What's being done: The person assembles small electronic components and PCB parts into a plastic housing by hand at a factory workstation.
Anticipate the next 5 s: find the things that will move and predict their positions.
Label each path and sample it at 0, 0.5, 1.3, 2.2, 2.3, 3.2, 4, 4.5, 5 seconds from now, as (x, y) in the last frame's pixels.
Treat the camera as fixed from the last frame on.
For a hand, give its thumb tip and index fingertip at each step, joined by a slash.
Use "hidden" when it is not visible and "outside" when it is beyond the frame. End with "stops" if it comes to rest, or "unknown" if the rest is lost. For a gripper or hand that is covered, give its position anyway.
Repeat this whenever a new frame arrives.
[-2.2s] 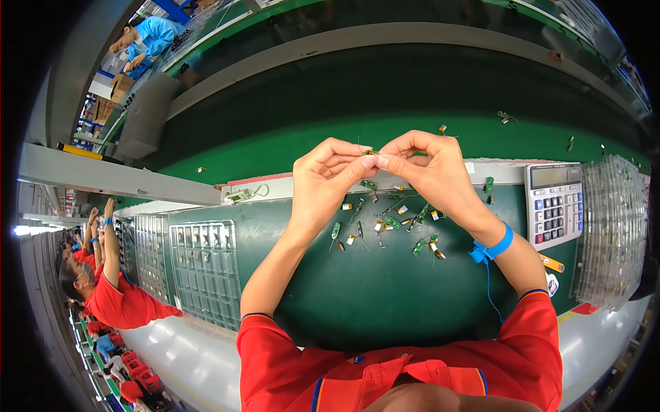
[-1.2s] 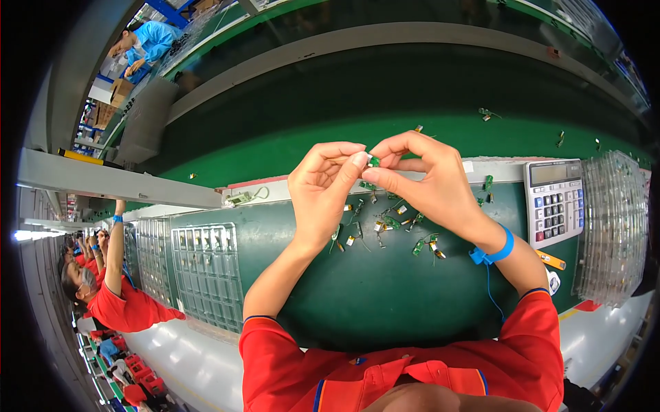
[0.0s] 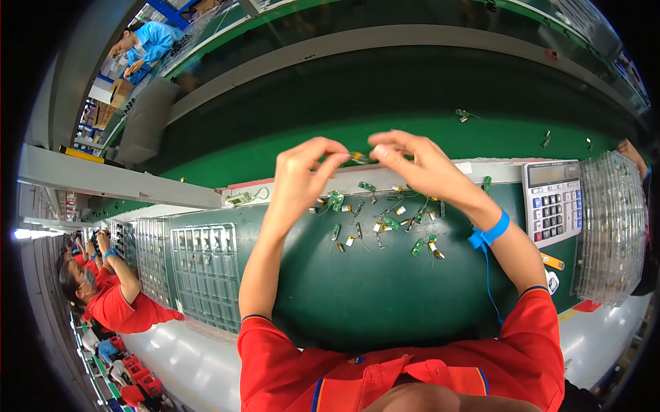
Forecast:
small green circuit board with battery: (357, 157) (230, 168) stops
small green circuit board with battery: (404, 136) (387, 140) (383, 136) (388, 140) (390, 141) (409, 141) (414, 152) (320, 156) (287, 157)
small green circuit board with battery: (462, 115) (462, 115) (462, 115) (462, 115) (462, 115) (462, 115) (462, 115) (462, 115) (379, 121)
left hand: (342, 156)/(342, 152) (378, 153)/(379, 143) (366, 151)/(367, 138) (364, 153)/(371, 139) (364, 155)/(371, 140) (363, 151)/(362, 138) (361, 163)/(358, 153) (302, 148)/(302, 135) (351, 123)/(355, 116)
right hand: (378, 153)/(373, 144) (400, 124)/(398, 117) (386, 144)/(381, 135) (385, 152)/(387, 147) (384, 149)/(386, 149) (381, 160)/(386, 145) (374, 172)/(378, 158) (412, 130)/(417, 116) (403, 136)/(408, 126)

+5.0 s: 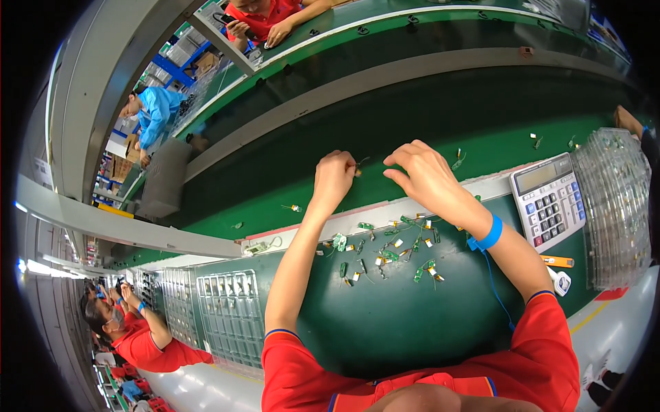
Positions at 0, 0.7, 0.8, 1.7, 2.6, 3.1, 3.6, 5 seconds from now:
small green circuit board with battery: (357, 169) (356, 174) (351, 177) (343, 197) (337, 199) (345, 191) (351, 198) (354, 197)
left hand: (349, 168)/(351, 162) (357, 183)/(357, 174) (353, 184)/(354, 174) (356, 187)/(360, 187) (357, 204)/(356, 195) (354, 201)/(356, 187) stops
right hand: (390, 174)/(394, 164) (382, 195)/(368, 180) (383, 196)/(369, 182) (392, 206)/(374, 194) (387, 202)/(377, 195) (381, 200)/(382, 192) (388, 200)/(385, 192) (372, 199)/(375, 195)

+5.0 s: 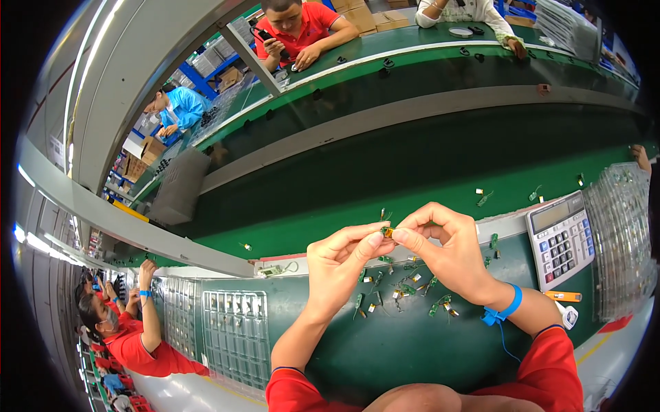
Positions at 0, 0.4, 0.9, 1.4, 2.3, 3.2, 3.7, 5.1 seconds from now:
small green circuit board with battery: (388, 233) (388, 236) (391, 250) (386, 249) hidden (240, 240) stops
small green circuit board with battery: (384, 216) (384, 216) (384, 216) (384, 216) (384, 216) (391, 244) (395, 222) (398, 230)
left hand: (379, 239)/(383, 223) (378, 239)/(374, 227) (379, 253)/(378, 242) (378, 254)/(373, 246) (333, 230)/(329, 219) (384, 252)/(387, 215) (377, 234)/(379, 225) (384, 239)/(381, 228)
right hand: (399, 234)/(402, 231) (388, 249)/(392, 229) (394, 258)/(397, 240) (398, 265)/(398, 246) (405, 232)/(403, 222) (397, 248)/(394, 237) (405, 232)/(404, 223) (399, 234)/(400, 235)

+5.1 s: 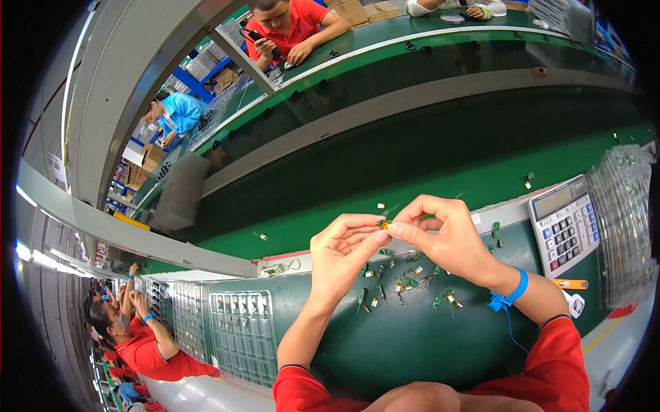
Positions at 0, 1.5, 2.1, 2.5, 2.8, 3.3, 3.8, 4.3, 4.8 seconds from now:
small green circuit board with battery: (385, 225) (394, 240) (291, 218) (245, 251) stops
small green circuit board with battery: (384, 209) (384, 209) (384, 209) (379, 202) (376, 196) (370, 188) (381, 199) (372, 205) (379, 212)
left hand: (381, 233)/(377, 221) (374, 253)/(360, 244) (307, 219)/(293, 200) (337, 222)/(337, 214) (335, 224)/(335, 219) (368, 189)/(373, 177) (381, 208)/(382, 194) (373, 208)/(379, 194) (377, 207)/(382, 200)
right hand: (395, 227)/(397, 228) (390, 255)/(398, 239) (421, 202)/(423, 191) (414, 203)/(407, 194) (413, 210)/(410, 209) (407, 198)/(400, 179) (397, 200)/(400, 183) (406, 216)/(388, 206) (403, 220)/(390, 210)

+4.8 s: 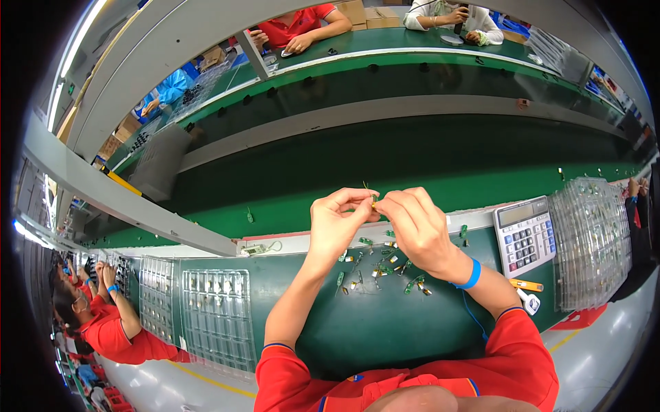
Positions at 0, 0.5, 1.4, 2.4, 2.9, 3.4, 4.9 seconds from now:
small green circuit board with battery: (374, 203) (373, 206) (376, 209) (384, 205) (384, 213) (381, 221) hidden
small green circuit board with battery: (385, 211) (385, 211) (385, 211) (385, 211) (385, 211) (385, 211) (360, 208)
left hand: (369, 199)/(374, 194) (368, 205)/(372, 198) (364, 207)/(368, 198) (369, 208)/(370, 196) (370, 218)/(366, 209) (371, 226)/(359, 222) (358, 208)/(356, 204)
right hand: (392, 213)/(385, 203) (392, 214)/(386, 204) (390, 211)/(390, 205) (384, 217)/(390, 202) (389, 219)/(393, 206) (385, 227)/(388, 215) (378, 218)/(377, 201)

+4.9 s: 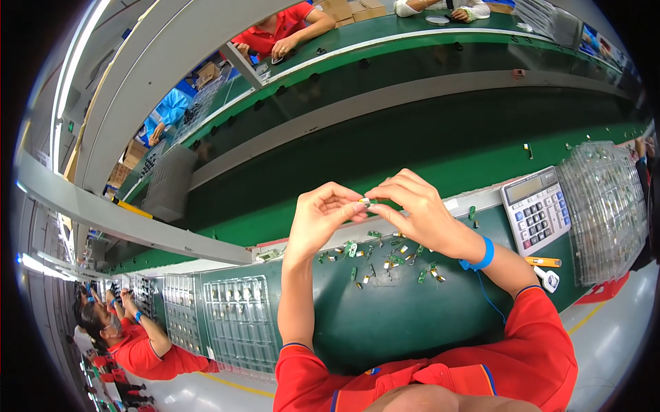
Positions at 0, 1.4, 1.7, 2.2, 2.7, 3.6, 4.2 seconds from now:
left hand: (357, 204)/(355, 199) (362, 197)/(355, 180) (364, 196)/(364, 189) (361, 196)/(363, 190) (365, 198)/(366, 190) (364, 195)/(369, 189) (368, 201)/(372, 193)
right hand: (377, 211)/(373, 194) (380, 202)/(379, 195) (392, 204)/(381, 195) (391, 210)/(380, 201) (391, 209)/(385, 201) (396, 213)/(379, 199) (406, 213)/(390, 201)

